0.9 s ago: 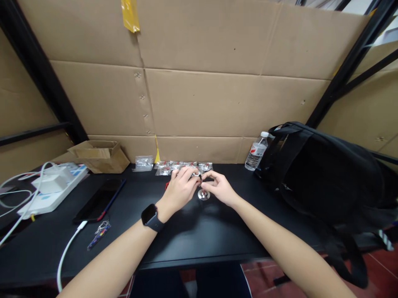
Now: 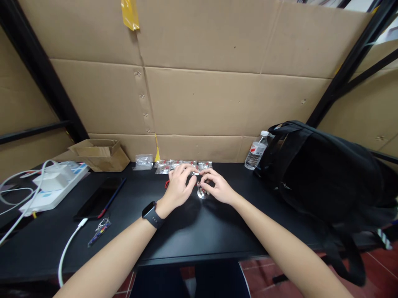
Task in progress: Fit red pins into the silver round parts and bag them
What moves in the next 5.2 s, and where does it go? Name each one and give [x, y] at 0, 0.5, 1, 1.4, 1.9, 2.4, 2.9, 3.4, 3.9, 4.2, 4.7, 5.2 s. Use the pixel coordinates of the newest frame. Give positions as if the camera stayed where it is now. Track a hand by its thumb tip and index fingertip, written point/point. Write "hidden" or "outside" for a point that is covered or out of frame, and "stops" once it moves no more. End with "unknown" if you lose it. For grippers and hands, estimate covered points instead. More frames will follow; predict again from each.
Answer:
silver round part with red pin: [195, 175] [194, 192] [191, 193] [192, 190] [196, 177] [197, 187] [195, 189] [194, 189] [194, 190] [196, 187] [200, 182] [211, 171]
silver round part with red pin: [203, 193] [202, 193] [201, 195] [202, 193] [202, 177] [199, 187] [197, 189] [196, 189] [196, 190] [198, 187] [202, 182] [213, 171]
small clear plastic bag: [144, 161] [144, 161] [144, 161] [144, 161] [144, 161] [144, 161] [144, 161] [144, 161] [144, 162] [143, 162] [160, 154] [198, 188]
left hand: [194, 177]/[198, 175] [197, 189]/[198, 189] [189, 188]/[190, 192] [189, 187]/[192, 191] [195, 179]/[195, 180] [195, 187]/[195, 187] [194, 188]/[194, 186] [169, 170]/[172, 168] [142, 168]/[143, 169] [138, 161]/[140, 162] [164, 159]/[167, 159] [201, 196]/[205, 186]
right hand: [201, 184]/[201, 186] [200, 187]/[200, 188] [204, 194]/[201, 193] [204, 191]/[202, 194] [205, 177]/[203, 177] [200, 187]/[196, 182] [196, 198]/[194, 184] [195, 198]/[195, 185] [196, 197]/[195, 185] [196, 195]/[196, 183] [201, 188]/[200, 177] [212, 176]/[211, 166]

